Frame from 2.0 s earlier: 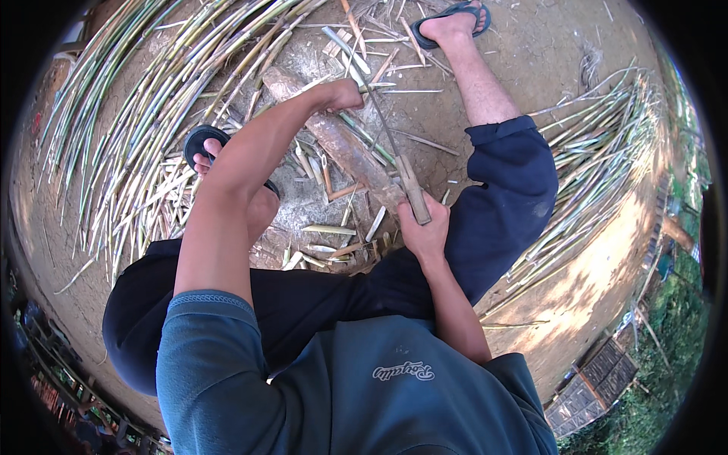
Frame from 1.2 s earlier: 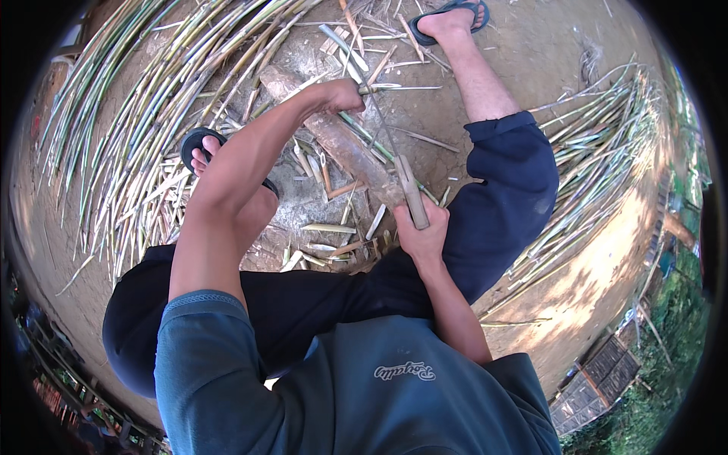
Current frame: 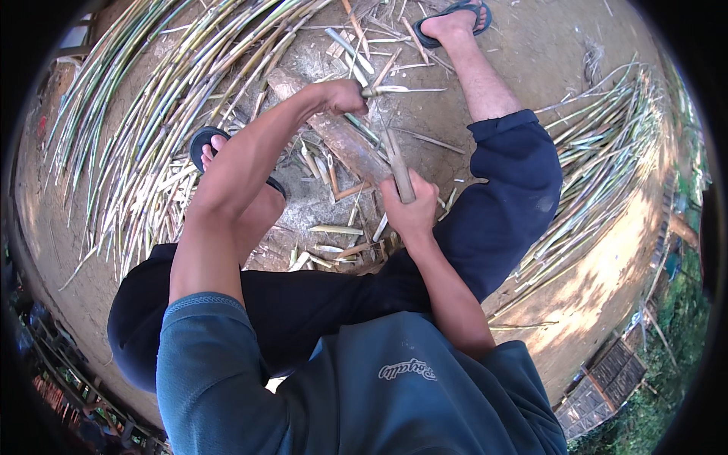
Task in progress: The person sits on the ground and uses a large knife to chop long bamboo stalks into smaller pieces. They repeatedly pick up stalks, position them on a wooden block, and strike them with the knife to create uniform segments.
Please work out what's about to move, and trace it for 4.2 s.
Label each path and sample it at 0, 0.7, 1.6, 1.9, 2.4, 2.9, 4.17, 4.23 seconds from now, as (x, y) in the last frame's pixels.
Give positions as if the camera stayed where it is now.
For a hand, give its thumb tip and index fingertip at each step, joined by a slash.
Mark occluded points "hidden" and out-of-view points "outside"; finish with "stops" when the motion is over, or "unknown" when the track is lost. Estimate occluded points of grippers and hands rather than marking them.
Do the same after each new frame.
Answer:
hand saw with wooden handle: (389, 139) (395, 139) (398, 158) (394, 144) (391, 128) (396, 168) (411, 128) (405, 122)
long yellow-green bamboo stalk: (378, 90) (254, 131) (270, 122) (264, 124) (263, 114) (258, 119) (256, 105) (245, 102)
left hand: (361, 111)/(348, 110) (362, 129)/(350, 126) (359, 101)/(360, 105) (357, 102)/(358, 105) (354, 88)/(351, 91) (357, 91)/(351, 93) (332, 77)/(327, 68) (333, 78)/(328, 68)
right hand: (394, 190)/(399, 195) (399, 194)/(401, 200) (405, 214)/(408, 219) (399, 195)/(402, 203) (394, 179)/(397, 185) (396, 209)/(399, 214) (401, 180)/(409, 184) (389, 179)/(401, 175)

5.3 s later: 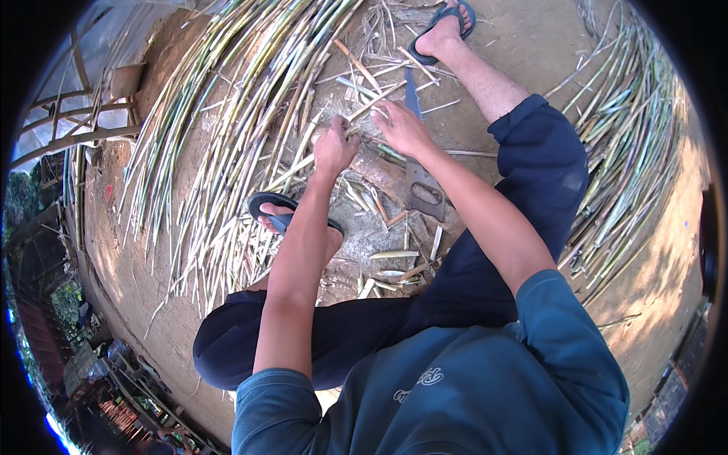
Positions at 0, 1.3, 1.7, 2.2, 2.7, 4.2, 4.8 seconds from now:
hand saw with wooden handle: (419, 168) (419, 168) (419, 168) (419, 168) (419, 168) (421, 148) (441, 138)
long yellow-green bamboo stalk: (290, 173) (312, 174) (345, 195) (501, 294) (683, 167) hidden hidden
short pale green bamboo piece: (310, 144) (310, 144) (310, 144) hidden hidden (328, 135) (323, 165)
left hand: (357, 134)/(343, 120) (305, 190)/(298, 192) (314, 241)/(307, 237) unknown
right hand: (372, 120)/(381, 109) outside (581, 23)/(572, 19) (605, 188)/(598, 172) (618, 256)/(599, 256) (433, 199)/(439, 184) (459, 202)/(464, 197)

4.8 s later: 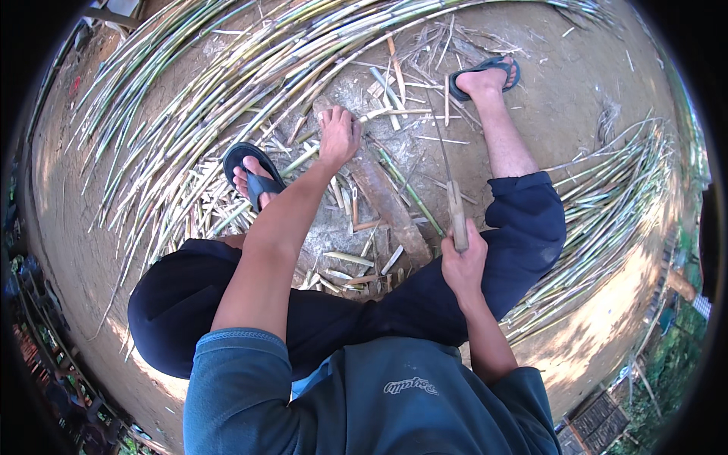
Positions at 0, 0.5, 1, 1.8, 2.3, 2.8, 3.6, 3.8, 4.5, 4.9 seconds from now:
hand saw with wooden handle: (448, 173) (430, 186) (436, 195) (419, 180) (431, 208) (425, 202) (414, 179) (406, 177) (406, 163) (406, 166)
right hand: (446, 237)/(452, 234) (447, 229)/(459, 241) (455, 240)/(466, 250) (436, 230)/(442, 236) (438, 246)/(446, 253) (435, 239)/(439, 245) (429, 227)/(433, 233) (419, 215)/(423, 221) (424, 213)/(431, 222) (426, 220)/(430, 222)

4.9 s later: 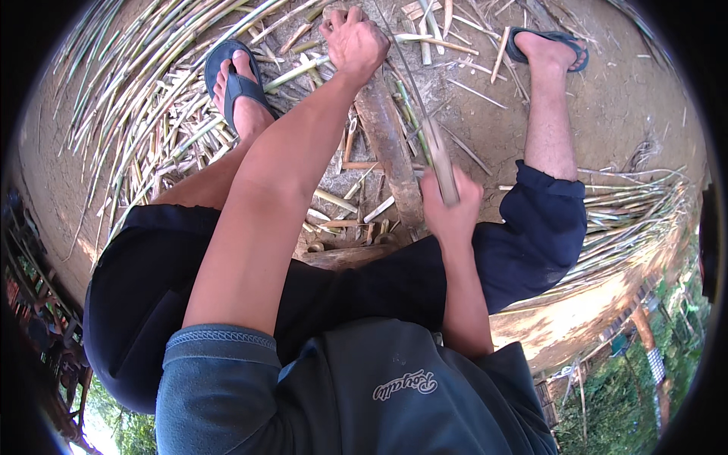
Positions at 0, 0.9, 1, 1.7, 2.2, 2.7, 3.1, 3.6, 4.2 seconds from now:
hand saw with wooden handle: (424, 111) (443, 190) (426, 104) (429, 111) (444, 186) (439, 138) (443, 131) (451, 148) (456, 160)
short pale green bamboo piece: (324, 60) (319, 64) (325, 57) (323, 58) (315, 60) (308, 64) (315, 61) stops
left hand: (374, 32)/(369, 31) (375, 31)/(366, 30) (378, 31)/(371, 30) (376, 30)/(370, 29) (369, 29)/(363, 27) (378, 42)/(371, 34) (386, 40)/(380, 37) stops
right hand: (434, 190)/(438, 193) (443, 238)/(442, 239) (435, 182)/(438, 187) (438, 192)/(441, 199) (442, 235)/(445, 239) (445, 201)/(446, 206) (447, 195)/(448, 199) (458, 215)/(458, 215) (463, 226)/(464, 227)

